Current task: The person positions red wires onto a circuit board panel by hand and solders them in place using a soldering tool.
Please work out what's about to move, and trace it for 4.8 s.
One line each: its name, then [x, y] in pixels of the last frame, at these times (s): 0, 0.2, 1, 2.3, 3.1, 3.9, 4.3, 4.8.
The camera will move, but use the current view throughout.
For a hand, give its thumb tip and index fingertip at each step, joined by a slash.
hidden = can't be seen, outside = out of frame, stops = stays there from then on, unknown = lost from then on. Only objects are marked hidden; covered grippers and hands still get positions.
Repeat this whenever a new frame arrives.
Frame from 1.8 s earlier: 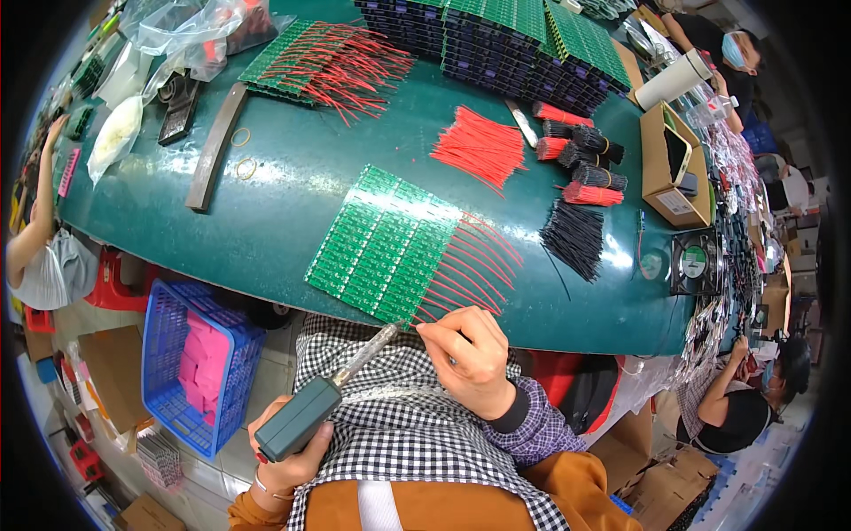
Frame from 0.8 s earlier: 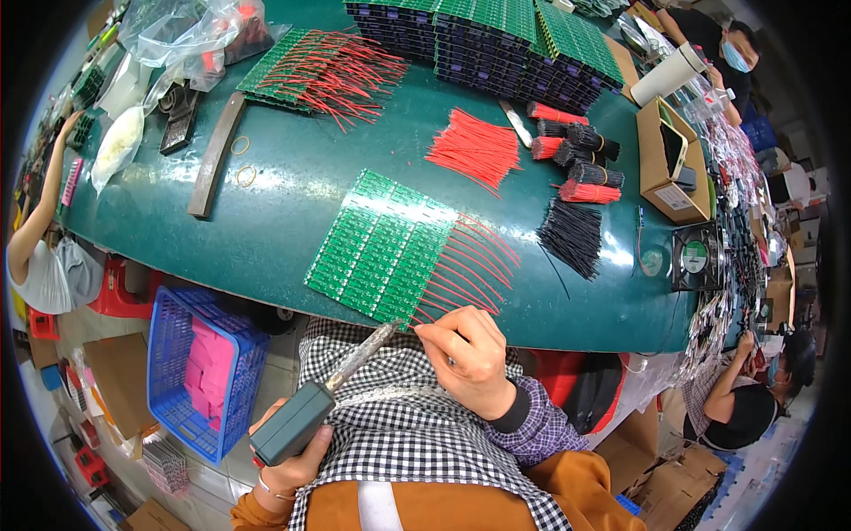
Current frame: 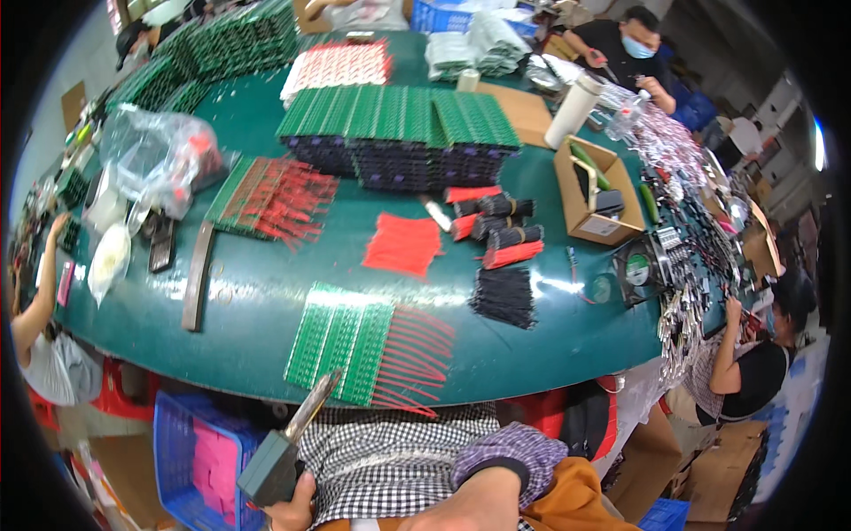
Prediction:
dark green soldering gun: [278, 457] [276, 452] [271, 433] [303, 447] [304, 447] [291, 436] [274, 438] [268, 444]
left hand: [301, 474]/[276, 452] [306, 466]/[283, 446] [312, 449]/[299, 427] [331, 465]/[312, 444] [329, 463]/[312, 446] [310, 456]/[282, 436] [303, 460]/[278, 441] [300, 458]/[275, 437]

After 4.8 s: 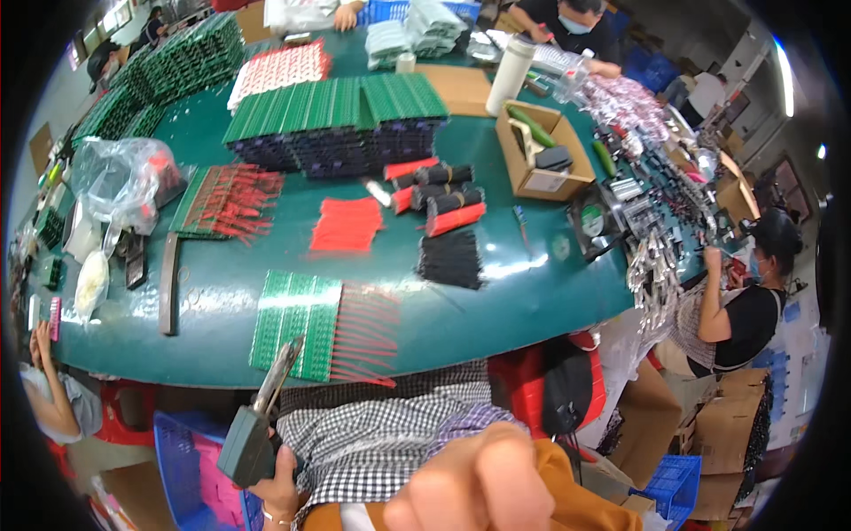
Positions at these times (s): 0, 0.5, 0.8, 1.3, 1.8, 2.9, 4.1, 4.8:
dark green soldering gun: [251, 434] [239, 423] [250, 413] [231, 393] [237, 391] [256, 381] [295, 388] [287, 396]
small bunch of black wires: hidden hidden hidden hidden [450, 250] [374, 273] hidden [363, 289]
left hand: [284, 446]/[258, 426] [270, 435]/[244, 415] [281, 428]/[256, 406] [264, 413]/[234, 389] [268, 410]/[239, 385] [286, 408]/[258, 377] [311, 410]/[301, 391] [305, 416]/[295, 396]
right hand: outside outside outside [451, 263]/[450, 255] [455, 257]/[454, 251] [396, 286]/[386, 272] unknown

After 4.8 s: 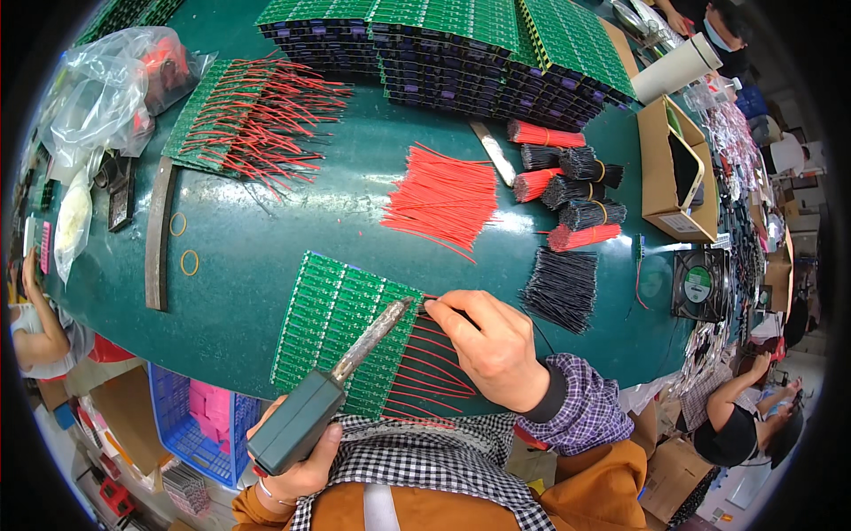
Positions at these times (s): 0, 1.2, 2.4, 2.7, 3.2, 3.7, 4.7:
dark green soldering gun: [310, 406] [320, 408] [312, 417] [316, 416] [312, 419] [308, 424] [319, 423]
small bunch of black wires: [433, 300] hidden [427, 318] [427, 318] [427, 317] [426, 327] hidden
left hand: [331, 432]/[320, 409] [336, 434]/[325, 409] [330, 441]/[318, 418] [332, 439]/[322, 416] [331, 441]/[320, 418] [329, 445]/[316, 424] [335, 446]/[324, 425]

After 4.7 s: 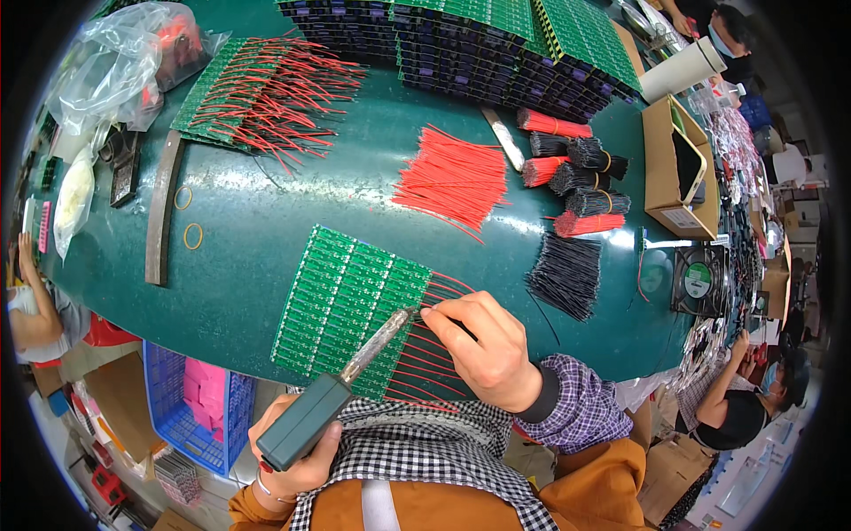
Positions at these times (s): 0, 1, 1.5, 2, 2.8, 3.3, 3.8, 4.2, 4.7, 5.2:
dark green soldering gun: [318, 406] [318, 404] [299, 412] [308, 412] [315, 411] [318, 409] [306, 420] [307, 419] [309, 421] [318, 417]
small bunch of black wires: hidden [429, 306] [430, 306] [426, 314] [425, 315] [424, 315] [424, 314] [425, 314] [423, 326] [422, 325]

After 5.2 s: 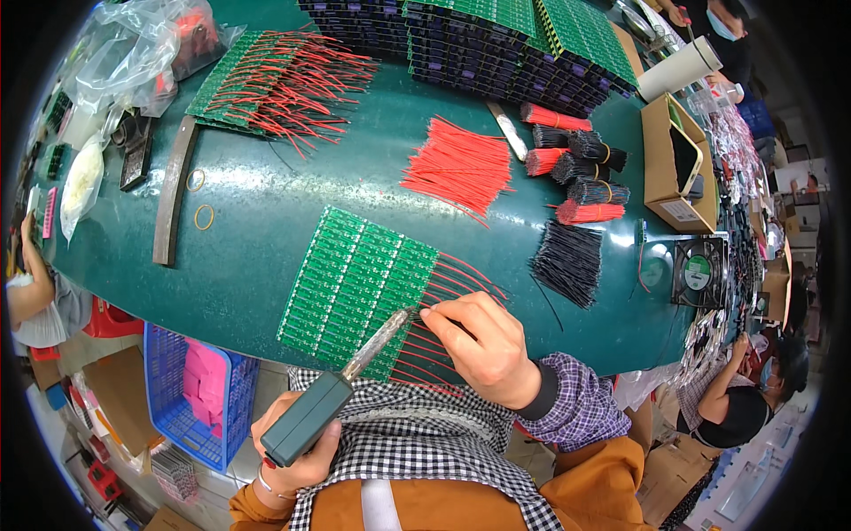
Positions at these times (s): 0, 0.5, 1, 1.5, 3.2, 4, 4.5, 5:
dark green soldering gun: [320, 404] [284, 407] [96, 266] [180, 344] [315, 410] stops
left hand: [332, 430]/[322, 410] [311, 428]/[298, 406] [113, 288]/[102, 281] [219, 379]/[187, 336] [333, 438]/[323, 417] stops

